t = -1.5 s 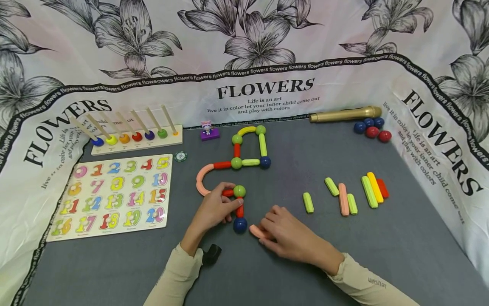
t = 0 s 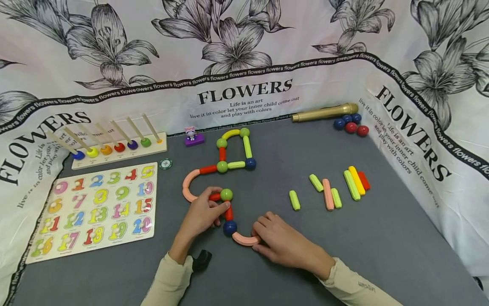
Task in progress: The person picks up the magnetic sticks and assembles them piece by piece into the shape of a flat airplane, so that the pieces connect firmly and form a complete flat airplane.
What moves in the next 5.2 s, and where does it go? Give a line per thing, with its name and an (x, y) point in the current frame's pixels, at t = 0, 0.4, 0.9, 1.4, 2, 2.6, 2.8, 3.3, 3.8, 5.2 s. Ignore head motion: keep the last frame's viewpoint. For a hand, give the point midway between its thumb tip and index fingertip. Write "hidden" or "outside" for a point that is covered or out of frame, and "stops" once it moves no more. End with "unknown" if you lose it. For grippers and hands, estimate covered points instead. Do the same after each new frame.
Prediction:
blue magnetic ball: (339, 124) (339, 124) (339, 124) (339, 124) (339, 124) (334, 127) (330, 135) (304, 163) (277, 210) (263, 234)
left hand: (231, 197) (231, 197) (228, 194) (257, 234) (257, 241) (255, 243) (254, 245) (254, 243) (256, 241) (256, 240)
right hand: (258, 243) (273, 233) (307, 204) (328, 179) (337, 130) (337, 131) (332, 134) (306, 163) (278, 210) (313, 189)

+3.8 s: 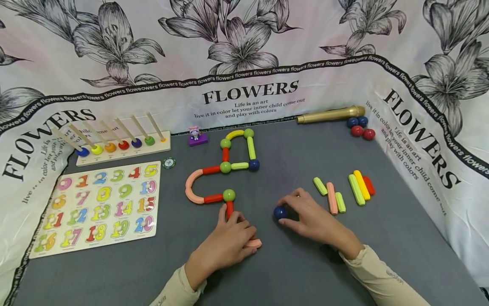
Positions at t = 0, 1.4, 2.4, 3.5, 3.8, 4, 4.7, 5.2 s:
blue magnetic ball: (280, 212) (265, 237) stops
long pink magnetic stick: (332, 198) hidden (295, 198) (262, 212) stops
right hand: (282, 213) (318, 192) (296, 190) (262, 201) (263, 200) (267, 197) (343, 121) (351, 123)

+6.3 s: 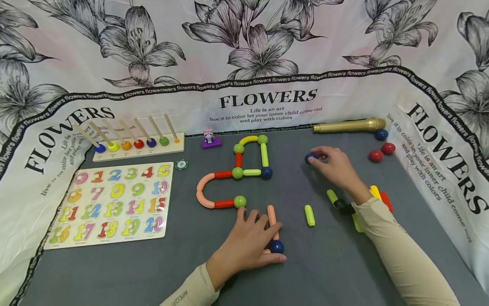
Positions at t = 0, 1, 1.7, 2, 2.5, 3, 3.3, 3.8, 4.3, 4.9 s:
blue magnetic ball: (310, 158) (271, 197) stops
short green magnetic stick: (332, 196) (332, 196) (333, 192) (316, 182) (256, 192) (255, 199) stops
left hand: (288, 239) (286, 239) (244, 198) (248, 196) stops
right hand: (313, 155) (274, 194) (335, 196) (317, 186) (259, 195) (259, 202) (261, 200) (294, 192) (357, 189) (371, 202)

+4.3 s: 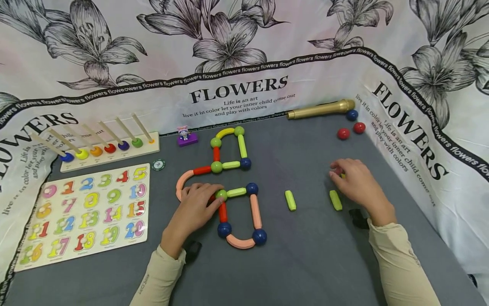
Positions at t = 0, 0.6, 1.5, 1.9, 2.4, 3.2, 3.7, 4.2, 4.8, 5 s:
long green magnetic stick: (341, 180) (342, 178) (266, 165) stops
long yellow magnetic stick: (348, 178) (348, 178) (348, 178) (348, 178) (348, 178) (348, 178) (345, 173) (288, 172) (267, 181) (268, 181)
right hand: (332, 172) (346, 183) (269, 167) (263, 165) (268, 166) (347, 165) (344, 160) (301, 163) (282, 171) (283, 169)

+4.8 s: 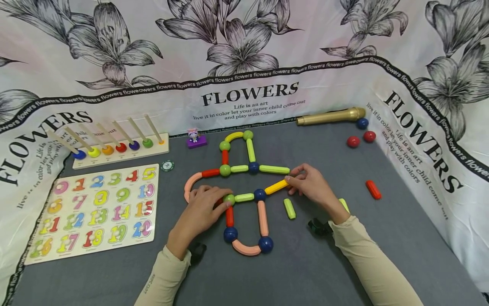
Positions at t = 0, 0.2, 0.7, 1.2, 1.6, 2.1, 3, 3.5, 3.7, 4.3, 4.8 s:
blue magnetic ball: (362, 123) (362, 123) (362, 123) (349, 129) (338, 134) (327, 139) (295, 173) (292, 171) (291, 171) (294, 173) (296, 175)
right hand: (291, 176) (292, 174) (330, 147) (360, 126) (360, 129) (329, 139) (298, 174) (292, 169) (291, 169) (287, 169) (295, 165)

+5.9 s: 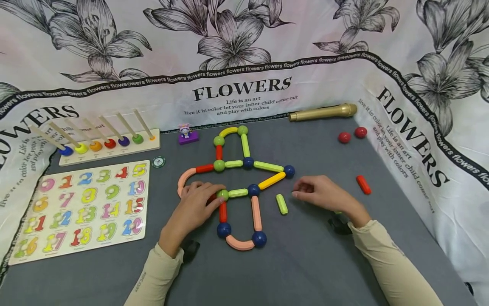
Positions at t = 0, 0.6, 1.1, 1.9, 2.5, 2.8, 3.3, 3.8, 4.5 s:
short green magnetic stick: (282, 204) (298, 182) (301, 161) stops
short green magnetic stick: (334, 204) (334, 204) (334, 204) (346, 205) (324, 196) (305, 173) stops
short red magnetic stick: (364, 184) (364, 184) (364, 184) (364, 184) (364, 184) (364, 184) (364, 184) (363, 184) (337, 142)
right hand: (297, 194) (299, 177) (306, 155) (334, 187) (327, 188) (314, 170) (324, 167) (364, 169) (338, 142)

